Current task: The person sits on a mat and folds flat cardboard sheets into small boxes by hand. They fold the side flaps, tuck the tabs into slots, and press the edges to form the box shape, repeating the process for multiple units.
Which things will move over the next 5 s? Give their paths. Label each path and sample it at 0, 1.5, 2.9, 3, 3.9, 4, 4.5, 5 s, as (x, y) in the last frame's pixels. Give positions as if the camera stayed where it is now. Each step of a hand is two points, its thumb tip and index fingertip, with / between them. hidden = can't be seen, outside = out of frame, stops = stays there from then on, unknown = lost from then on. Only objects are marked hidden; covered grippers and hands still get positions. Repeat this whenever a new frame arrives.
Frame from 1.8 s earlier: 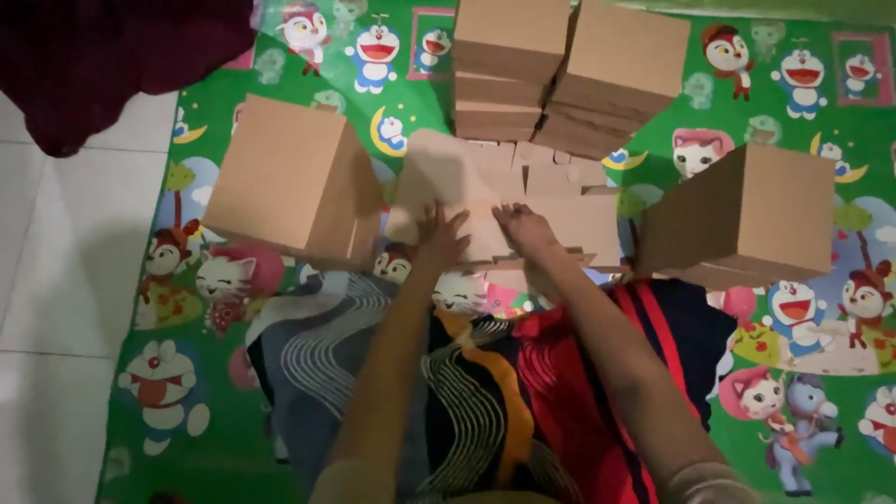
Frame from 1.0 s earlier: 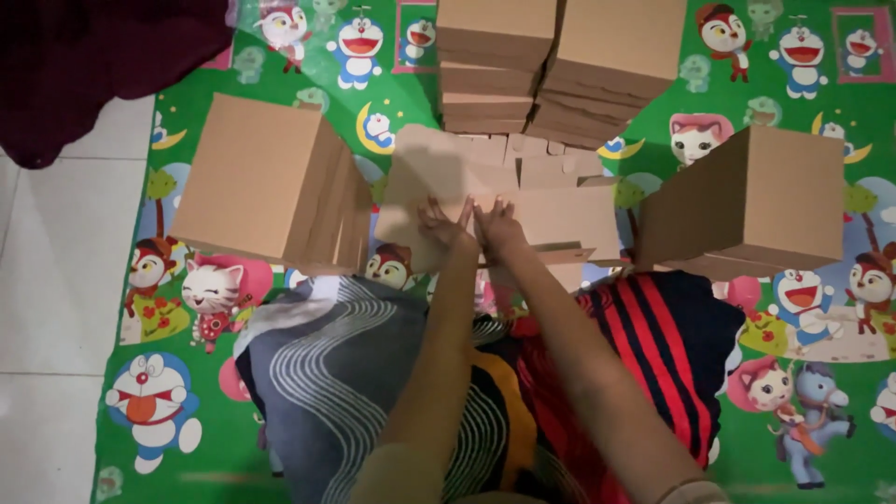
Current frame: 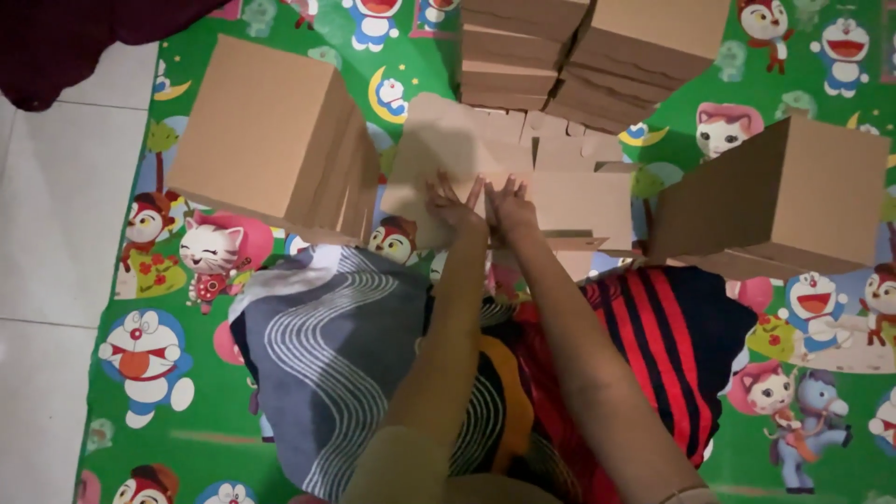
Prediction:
die-cut cardboard box blank: (507, 203) (507, 202) (504, 207) (504, 205) (519, 210) (525, 210) (488, 219) (491, 233)
left hand: (464, 235)/(477, 174) (477, 244)/(475, 176) (480, 240)/(471, 184) (484, 238)/(471, 180) (642, 258)/(630, 240) (637, 249)/(626, 244) (524, 249)/(510, 251) (523, 270)/(517, 256)
right hand: (496, 223)/(484, 179) (494, 233)/(486, 180) (491, 229)/(485, 184) (494, 232)/(480, 192) (608, 246)/(611, 249) (604, 249)/(610, 250) (546, 264)/(554, 262) (530, 273)/(534, 274)

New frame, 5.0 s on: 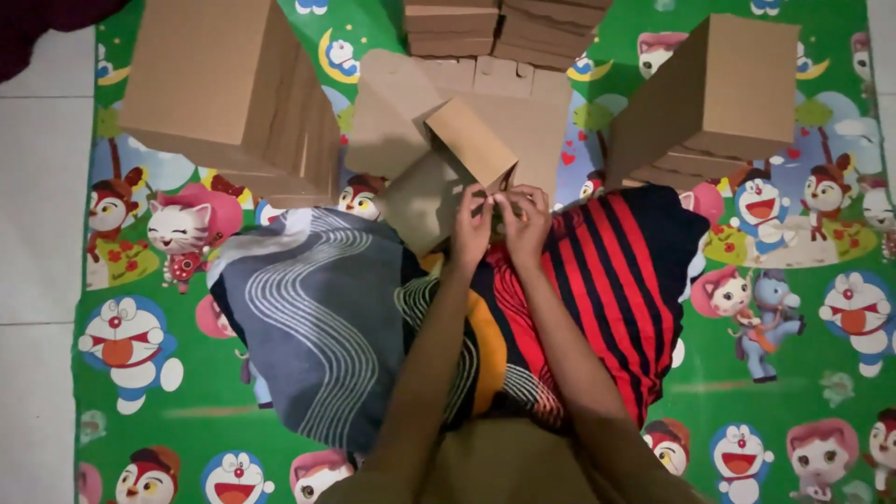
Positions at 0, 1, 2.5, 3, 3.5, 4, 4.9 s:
left hand: (491, 200)/(484, 189) (484, 198)/(481, 197) (486, 197)/(486, 190) (487, 197)/(477, 193) (487, 198)/(482, 193) (467, 192)/(466, 186) (470, 204)/(467, 192)
right hand: (495, 196)/(499, 196) (493, 197)/(498, 202) (492, 200)/(497, 200) (487, 199)/(491, 199) (488, 200)/(492, 201) (476, 201)/(484, 195) (473, 209)/(487, 195)

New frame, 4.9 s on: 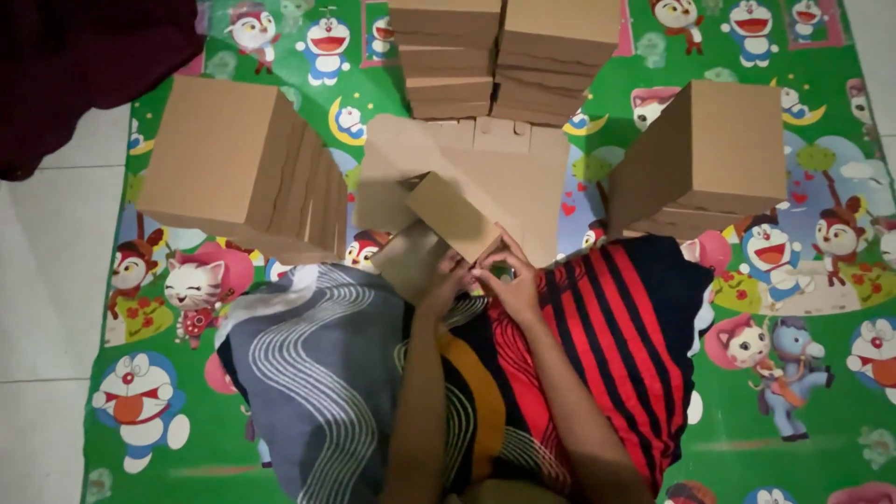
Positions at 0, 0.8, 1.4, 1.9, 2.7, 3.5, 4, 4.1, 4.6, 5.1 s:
die-cut cardboard box blank: (441, 235) (480, 220) (468, 220) (468, 231) (465, 243) (469, 245) (461, 246) (459, 243) (463, 238) (459, 234)
stack of folded cardboard boxes: (241, 168) (241, 168) (241, 168) (241, 168) (244, 158) (250, 145) stops
stack of folded cardboard boxes: (703, 158) (703, 158) (703, 158) (703, 158) (703, 158) (703, 158) (692, 157) (688, 152) (674, 142) (663, 144)
left hand: (469, 259)/(467, 246) (406, 208)/(387, 184) (382, 236)/(360, 220) (374, 256)/(338, 266) (347, 229)/(271, 235) (392, 278)/(341, 271) (394, 272)/(345, 265) (392, 273)/(357, 256) (388, 279)/(364, 264) (387, 281)/(369, 257)
right hand: (466, 270)/(478, 256) (566, 249)/(580, 251) (552, 246)/(557, 258) (555, 249)/(562, 261) (553, 267)/(559, 278) (626, 248)/(706, 265) (607, 223)/(674, 223) (603, 227)/(666, 225) (593, 220)/(668, 225) (541, 225)/(551, 200)

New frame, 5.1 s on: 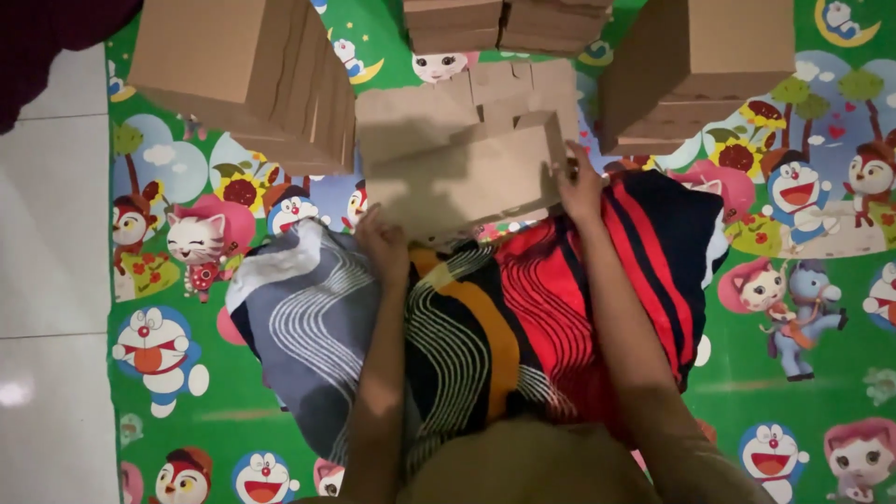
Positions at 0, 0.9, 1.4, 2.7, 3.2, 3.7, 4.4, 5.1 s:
die-cut cardboard box blank: (469, 179) (456, 146) (439, 157) stops
left hand: (396, 229)/(377, 205) (475, 232)/(437, 194) (426, 239)/(398, 201) (497, 236)/(490, 224) (497, 238)/(490, 229) (497, 243)/(490, 224) (501, 251)/(502, 207) (496, 138)/(488, 125)
right hand: (554, 168)/(565, 140) (583, 187)/(578, 165) (524, 208)/(522, 201) (495, 230)/(501, 224) (499, 230)/(504, 229) (504, 234)/(506, 228) (500, 226)/(503, 201) (508, 203)/(511, 192)

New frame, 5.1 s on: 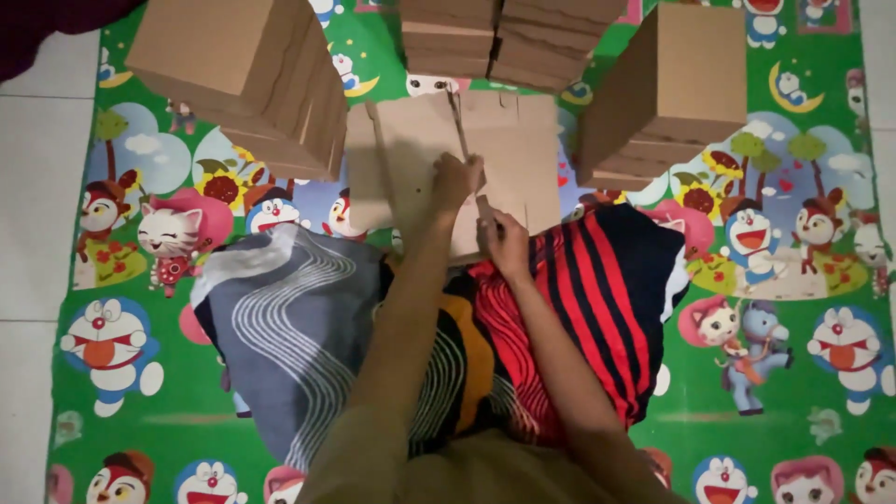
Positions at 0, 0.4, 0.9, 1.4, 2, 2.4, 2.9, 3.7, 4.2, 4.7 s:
die-cut cardboard box blank: (427, 175) (436, 183) (432, 178) (433, 181) (431, 179) (460, 180) (411, 164) (425, 193) (421, 189) (422, 184)
left hand: (478, 161)/(472, 148) (474, 205)/(474, 209) (481, 215)/(474, 206) (480, 220)/(475, 207) (475, 220)/(467, 208) (493, 238)/(488, 227) (422, 240)/(431, 230) (440, 237)/(429, 241) (426, 232)/(421, 234) (436, 228)/(437, 230)
right hand: (484, 223)/(488, 213) (494, 208)/(495, 206) (481, 209)/(483, 210) (475, 221)/(481, 216) (473, 222)/(480, 217) (492, 207)/(489, 213) (477, 161)/(486, 136) (480, 229)/(478, 237) (485, 218)/(487, 222) (447, 231)/(454, 225)

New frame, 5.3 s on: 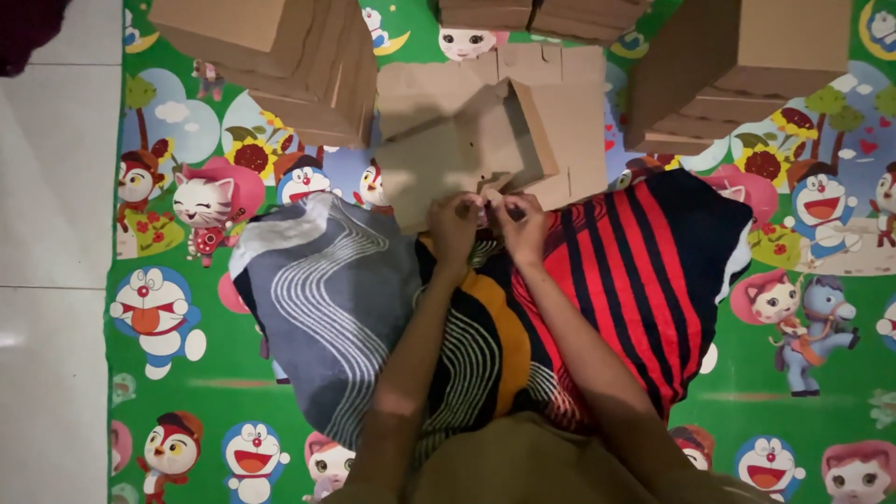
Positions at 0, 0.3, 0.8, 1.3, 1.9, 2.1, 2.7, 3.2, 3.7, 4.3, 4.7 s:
die-cut cardboard box blank: (469, 151) (470, 151) (467, 151) (471, 151) (467, 152) (467, 150) (490, 147) (503, 157) (499, 135) (487, 174) (472, 173)
left hand: (480, 205)/(481, 204) (483, 205)/(484, 205) (485, 202)/(485, 204) (494, 209)/(492, 198) (482, 198)/(485, 200) (482, 197)/(485, 203) (498, 202)/(484, 194) (436, 204)/(438, 205) (515, 178)/(503, 160) (540, 178)/(529, 176) (531, 185)/(522, 181)
right hand: (494, 203)/(502, 203) (488, 204)/(497, 202) (487, 206)/(493, 200) (488, 203)/(513, 203) (487, 199)/(504, 199) (488, 200)/(506, 200) (589, 152)/(597, 155) (567, 146)/(580, 125) (567, 154)/(581, 141) (542, 165)/(547, 162) (529, 172)/(530, 171)

